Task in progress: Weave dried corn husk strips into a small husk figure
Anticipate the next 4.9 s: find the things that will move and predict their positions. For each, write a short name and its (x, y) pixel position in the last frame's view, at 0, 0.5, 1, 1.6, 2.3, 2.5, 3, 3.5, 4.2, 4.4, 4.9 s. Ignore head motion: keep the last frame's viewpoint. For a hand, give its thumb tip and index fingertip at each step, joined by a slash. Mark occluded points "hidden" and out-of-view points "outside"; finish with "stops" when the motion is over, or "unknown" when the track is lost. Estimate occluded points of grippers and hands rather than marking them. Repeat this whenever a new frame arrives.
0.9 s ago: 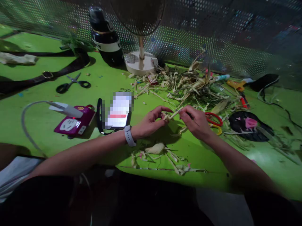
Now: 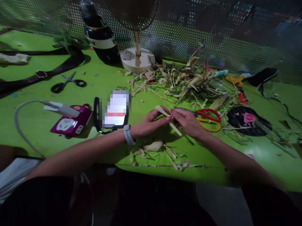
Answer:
small woven corn husk figure: (169, 119) (168, 123) (165, 114) (170, 139) (164, 117) (163, 116) (164, 114) (164, 114) (170, 123) (171, 128) (170, 123)
left hand: (171, 119)/(172, 117) (170, 123)/(168, 128) (169, 113)/(167, 121) (178, 132)/(176, 147) (167, 110)/(172, 112) (165, 109)/(171, 114) (164, 105)/(170, 113) (169, 113)/(165, 120) (174, 122)/(168, 131) (176, 131)/(168, 136) (174, 129)/(173, 127)
right hand: (169, 111)/(175, 122) (172, 110)/(177, 122) (169, 120)/(175, 129) (164, 124)/(173, 130) (161, 124)/(167, 135) (160, 122)/(165, 130) (162, 125)/(164, 132) (174, 110)/(172, 126) (178, 107)/(176, 124) (168, 116)/(175, 127) (174, 114)/(180, 122)

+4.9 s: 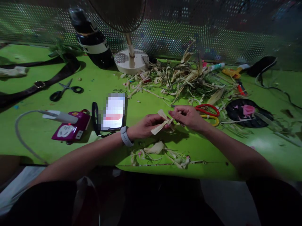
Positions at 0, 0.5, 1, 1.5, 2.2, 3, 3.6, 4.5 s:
small woven corn husk figure: (166, 122) (169, 134) (165, 122) (164, 123) (162, 112) (164, 123) (160, 113) (162, 117)
left hand: (170, 127)/(170, 125) (173, 139)/(171, 142) (170, 132)/(170, 128) (167, 122)/(170, 125) (163, 112)/(163, 113) (172, 125)/(165, 132) (164, 110)/(169, 111) (166, 115)/(165, 120)
right hand: (169, 112)/(177, 120) (164, 124)/(172, 132) (166, 112)/(170, 115) (166, 116)/(172, 117) (166, 110)/(170, 118) (167, 112)/(174, 123) (163, 116)/(168, 125) (164, 126)/(167, 129)

